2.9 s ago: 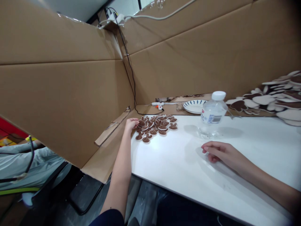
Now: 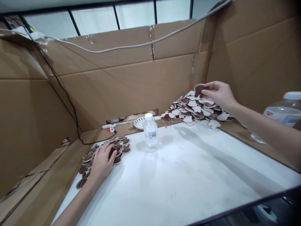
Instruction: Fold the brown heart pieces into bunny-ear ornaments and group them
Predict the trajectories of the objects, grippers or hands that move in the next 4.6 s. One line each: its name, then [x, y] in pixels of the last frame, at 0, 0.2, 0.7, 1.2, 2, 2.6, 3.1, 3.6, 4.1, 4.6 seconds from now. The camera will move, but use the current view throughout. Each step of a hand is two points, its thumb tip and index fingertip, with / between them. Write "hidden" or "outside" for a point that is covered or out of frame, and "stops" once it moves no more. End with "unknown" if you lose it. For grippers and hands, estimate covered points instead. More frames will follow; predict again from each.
brown felt heart piece with white edge: hidden [184, 116] [155, 169] stops
left hand: [115, 151]/[115, 146] [128, 155]/[129, 149] [154, 180]/[150, 171] [152, 179]/[157, 176] [153, 178]/[158, 177] [156, 178]/[158, 178] [157, 178]/[159, 178] [156, 177]/[157, 179] [154, 175]/[156, 171] [155, 175]/[154, 170]

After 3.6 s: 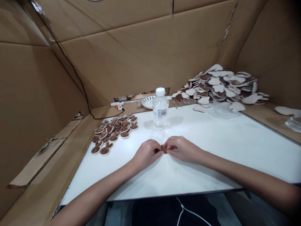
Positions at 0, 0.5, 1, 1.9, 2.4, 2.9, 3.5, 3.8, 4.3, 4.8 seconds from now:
left hand: [161, 152]/[162, 154] [160, 151]/[162, 148] [161, 150]/[160, 146] [157, 151]/[160, 151] [159, 152]/[161, 154] [158, 152]/[159, 152] [158, 152]/[159, 153] [157, 152]/[157, 154] [159, 152]/[161, 154] [157, 153]/[158, 152]
right hand: [169, 150]/[168, 154] [166, 150]/[164, 149] stops

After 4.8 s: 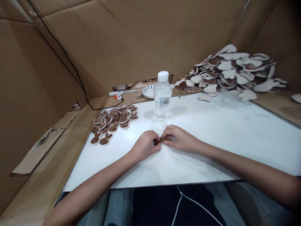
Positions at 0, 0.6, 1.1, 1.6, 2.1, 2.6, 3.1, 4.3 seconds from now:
left hand: [158, 144]/[159, 143] [158, 143]/[159, 142] [161, 145]/[163, 143] [161, 144]/[162, 145] [161, 144]/[164, 144] [160, 142]/[162, 145] [160, 142]/[161, 145] [160, 142]/[161, 137]
right hand: [165, 142]/[163, 140] [166, 142]/[163, 141] [166, 143]/[161, 143] [167, 143]/[164, 144] [169, 143]/[166, 144] [168, 142]/[169, 143] [169, 140]/[165, 140] [166, 141]/[165, 141]

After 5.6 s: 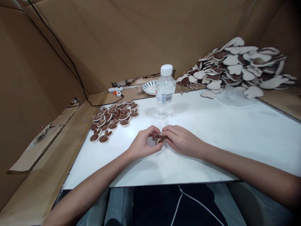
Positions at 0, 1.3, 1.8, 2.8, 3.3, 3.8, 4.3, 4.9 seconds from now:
brown felt heart piece with white edge: [160, 137] [162, 135] [161, 126] [168, 124] [167, 129] [157, 130] [158, 126] [156, 130]
small clear plastic bottle with white cap: [166, 93] [166, 93] [166, 93] [163, 94] [158, 96] stops
left hand: [161, 143]/[161, 136] [154, 119]/[153, 119] [154, 116]/[156, 118] [159, 120]/[155, 123] [168, 139]/[162, 142] [162, 151]/[157, 154] [156, 146]/[152, 148] [151, 123]/[150, 123]
right hand: [167, 138]/[162, 138] [169, 135]/[162, 136] [165, 125]/[160, 126] [173, 125]/[167, 125] [168, 130]/[164, 130] [160, 131]/[155, 131] [160, 128]/[157, 128] [158, 131]/[153, 132]

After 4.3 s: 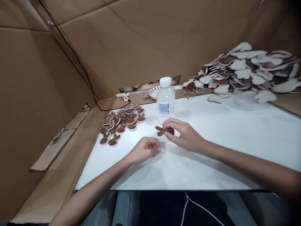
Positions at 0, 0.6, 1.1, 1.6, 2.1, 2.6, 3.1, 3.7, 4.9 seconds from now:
brown felt heart piece with white edge: [165, 131] [164, 134] [168, 133] [164, 132] [164, 132] [162, 132] [163, 137] [167, 133] [163, 132]
left hand: [163, 151]/[160, 153] [158, 128]/[158, 128] [163, 135]/[163, 138] [162, 144]/[163, 149] [164, 144]/[163, 148] [157, 135]/[158, 134] [159, 131]/[161, 133] [160, 137]/[163, 140] [155, 130]/[157, 125]
right hand: [168, 133]/[164, 133] [166, 136]/[161, 137] [166, 135]/[163, 138] [166, 134]/[163, 136] [165, 133]/[162, 134] [164, 134]/[161, 136] [165, 138]/[161, 141] [166, 134]/[163, 136] [166, 135]/[163, 136]

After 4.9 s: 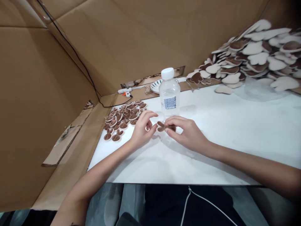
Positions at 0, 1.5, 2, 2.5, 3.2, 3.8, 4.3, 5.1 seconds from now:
brown felt heart piece with white edge: [166, 127] [198, 130] [191, 134] [189, 133] [191, 133] [186, 134] [183, 133] [170, 140]
small clear plastic bottle with white cap: [170, 97] [178, 99] [178, 99] stops
left hand: [157, 125]/[159, 119] [192, 129]/[191, 130] [184, 129]/[187, 132] [181, 130]/[185, 133] [183, 136]/[186, 135] [179, 130]/[170, 136] [176, 125]/[169, 129] [167, 139]/[165, 140]
right hand: [169, 129]/[165, 130] [199, 133]/[196, 136] [196, 138]/[191, 135] [189, 138]/[189, 126] [186, 139]/[187, 139] [183, 134]/[180, 135] [180, 138]/[176, 135] [169, 142]/[169, 139]

